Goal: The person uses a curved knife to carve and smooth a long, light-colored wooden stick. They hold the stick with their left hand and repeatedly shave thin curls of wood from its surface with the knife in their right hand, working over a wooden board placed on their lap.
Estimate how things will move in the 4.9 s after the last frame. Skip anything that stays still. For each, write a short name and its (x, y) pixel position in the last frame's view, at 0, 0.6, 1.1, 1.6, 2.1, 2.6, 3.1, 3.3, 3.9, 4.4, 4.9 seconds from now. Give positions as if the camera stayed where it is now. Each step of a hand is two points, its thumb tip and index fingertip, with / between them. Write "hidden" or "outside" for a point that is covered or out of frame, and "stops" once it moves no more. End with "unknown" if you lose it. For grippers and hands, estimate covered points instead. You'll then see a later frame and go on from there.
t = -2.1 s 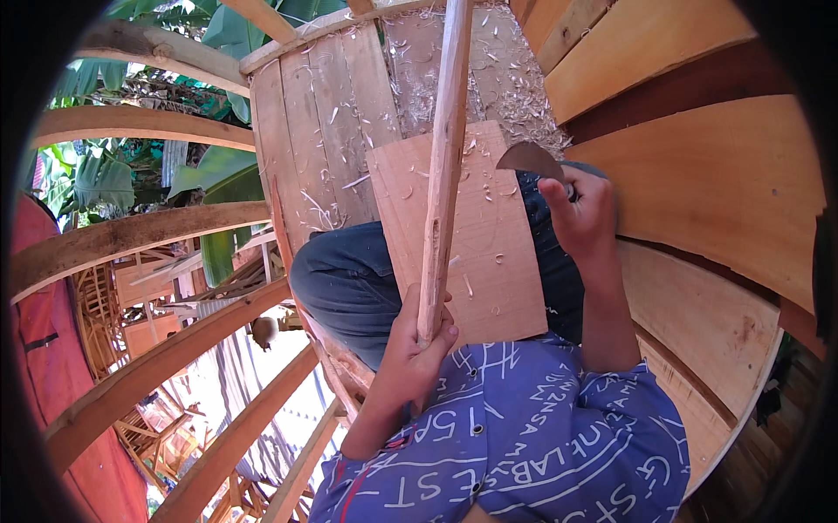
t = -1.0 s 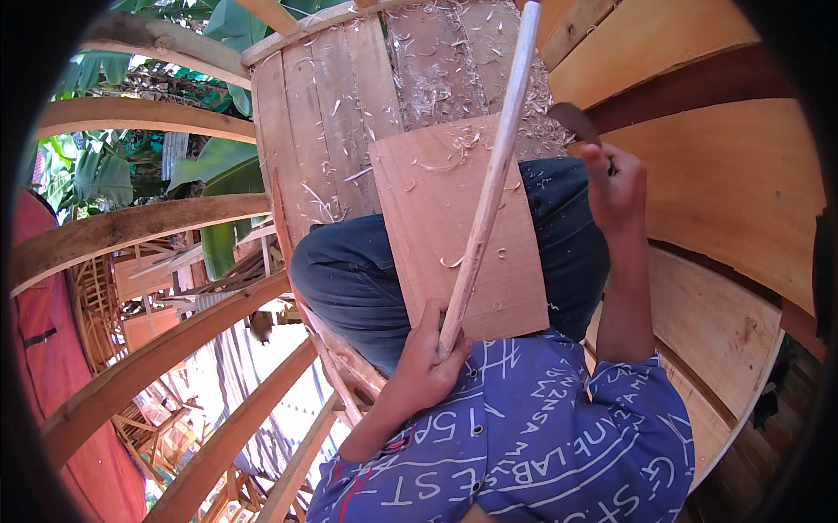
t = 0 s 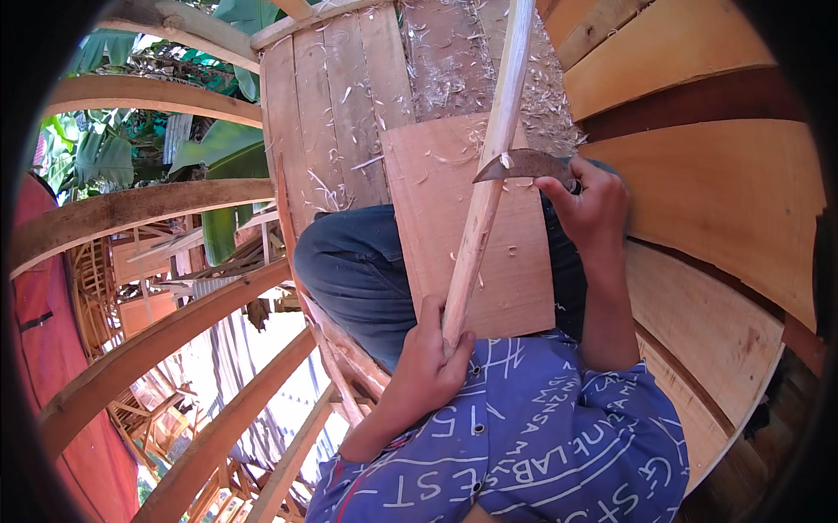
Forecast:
long light-colored wooden stick: (494, 170) (531, 216) (441, 151) (486, 160) (489, 163) (468, 155) (453, 152) (455, 154) (456, 157) (510, 204) (471, 170)
curved knife: (534, 165) (634, 91) (482, 197) (507, 175) (524, 160) (489, 211) (480, 209) (491, 180) (483, 208) (580, 96) (506, 178)
left hand: (469, 333)/(456, 305) (473, 350)/(464, 323) (434, 310)/(410, 279) (458, 332)/(443, 299) (458, 323)/(439, 287) (450, 315)/(423, 280) (437, 306)/(405, 274) (434, 310)/(404, 278) (440, 308)/(410, 274) (464, 340)/(440, 307) (454, 322)/(424, 290)
right hand: (525, 180)/(575, 191) (621, 99)/(616, 143) (483, 215)/(514, 210) (531, 170)/(550, 182) (522, 183)/(538, 197) (502, 224)/(523, 220) (498, 227)/(523, 222) (510, 203)/(534, 201) (497, 223)/(526, 217) (581, 121)/(589, 137) (516, 197)/(545, 197)

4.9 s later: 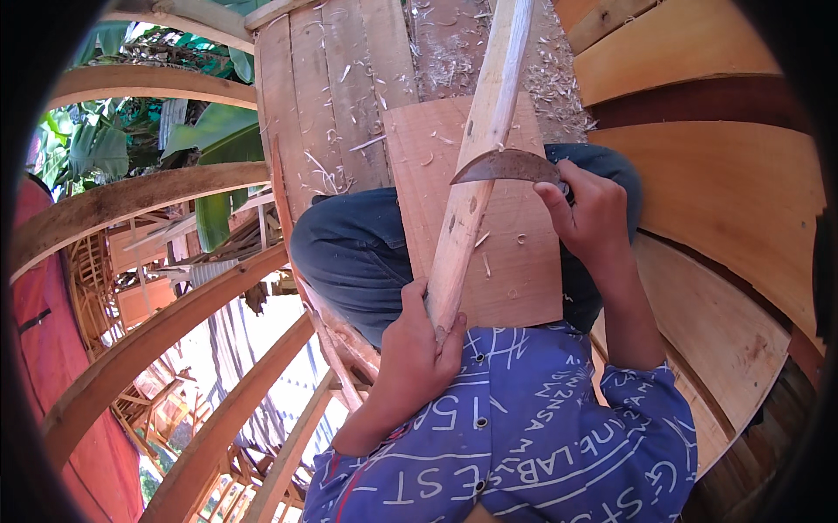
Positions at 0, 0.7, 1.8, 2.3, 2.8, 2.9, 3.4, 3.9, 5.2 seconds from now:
long light-colored wooden stick: (481, 154) (480, 157) (492, 166) (558, 174) (541, 132) (539, 131) (503, 150) (493, 158) (508, 202)
curved knife: (519, 165) (500, 170) (523, 141) (671, 115) (597, 115) (592, 119) (565, 115) (572, 161) (580, 204)
left hand: (459, 315)/(428, 280) (465, 325)/(451, 293) (464, 348)/(468, 315) (479, 352)/(479, 315) (475, 293)/(433, 249) (485, 298)/(444, 248) (493, 262)/(507, 270) (499, 261)/(485, 269) (530, 273)/(492, 238)
right hand: (529, 185)/(558, 186) (512, 189)/(542, 185) (565, 144)/(575, 167) (666, 129)/(634, 157) (556, 147)/(541, 158) (543, 151)/(538, 163) (517, 164)/(501, 179) (567, 169)/(543, 198) (577, 223)/(589, 220)

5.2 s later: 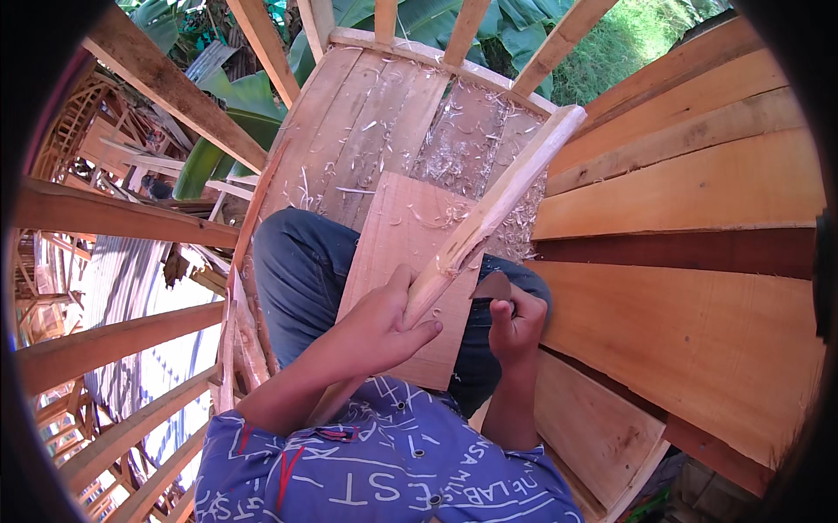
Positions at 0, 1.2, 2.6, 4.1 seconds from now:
long light-colored wooden stick: (445, 268) (442, 290) (450, 287) (480, 268)
curved knife: (496, 290) (479, 276) (560, 271) (541, 265)
left hand: (441, 324)/(422, 291) (432, 326)/(434, 284) (432, 333)/(441, 297) (399, 355)/(388, 317)
right hand: (490, 297)/(499, 308) (471, 283)/(479, 285) (564, 276)/(532, 292) (538, 271)/(525, 283)

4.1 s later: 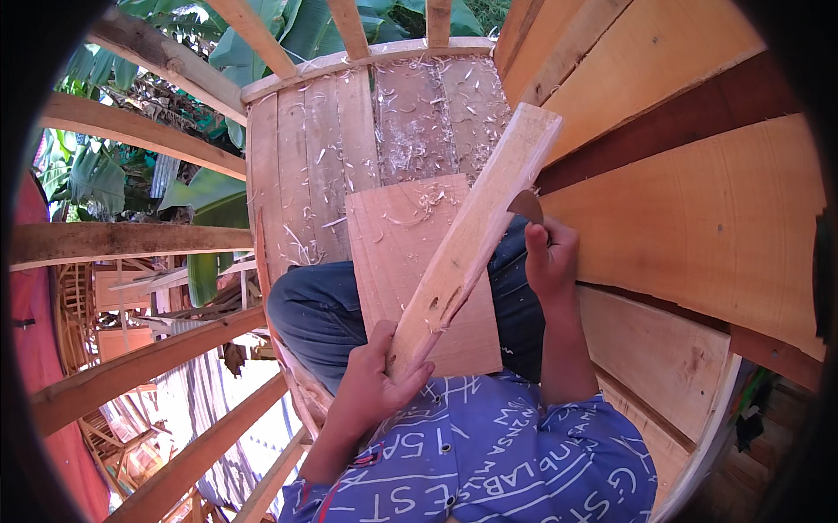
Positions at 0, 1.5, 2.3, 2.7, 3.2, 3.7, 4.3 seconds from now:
long light-colored wooden stick: (471, 246) (384, 275) (415, 299) (410, 298) (420, 291) (404, 288) (442, 306)
curved knife: (530, 213) (420, 281) (449, 259) (454, 253) (452, 259) (427, 308) (531, 194)
left hand: (430, 366)/(406, 335) (387, 388)/(374, 362) (391, 401)/(402, 392) (396, 374)/(414, 363) (421, 377)/(417, 364) (412, 359)/(417, 346) (439, 380)/(432, 368)
right hand: (526, 225)/(526, 236) (424, 295)/(466, 282) (418, 286)/(410, 283) (421, 278)/(414, 296) (448, 276)/(489, 271) (424, 328)/(472, 308) (510, 223)/(538, 241)

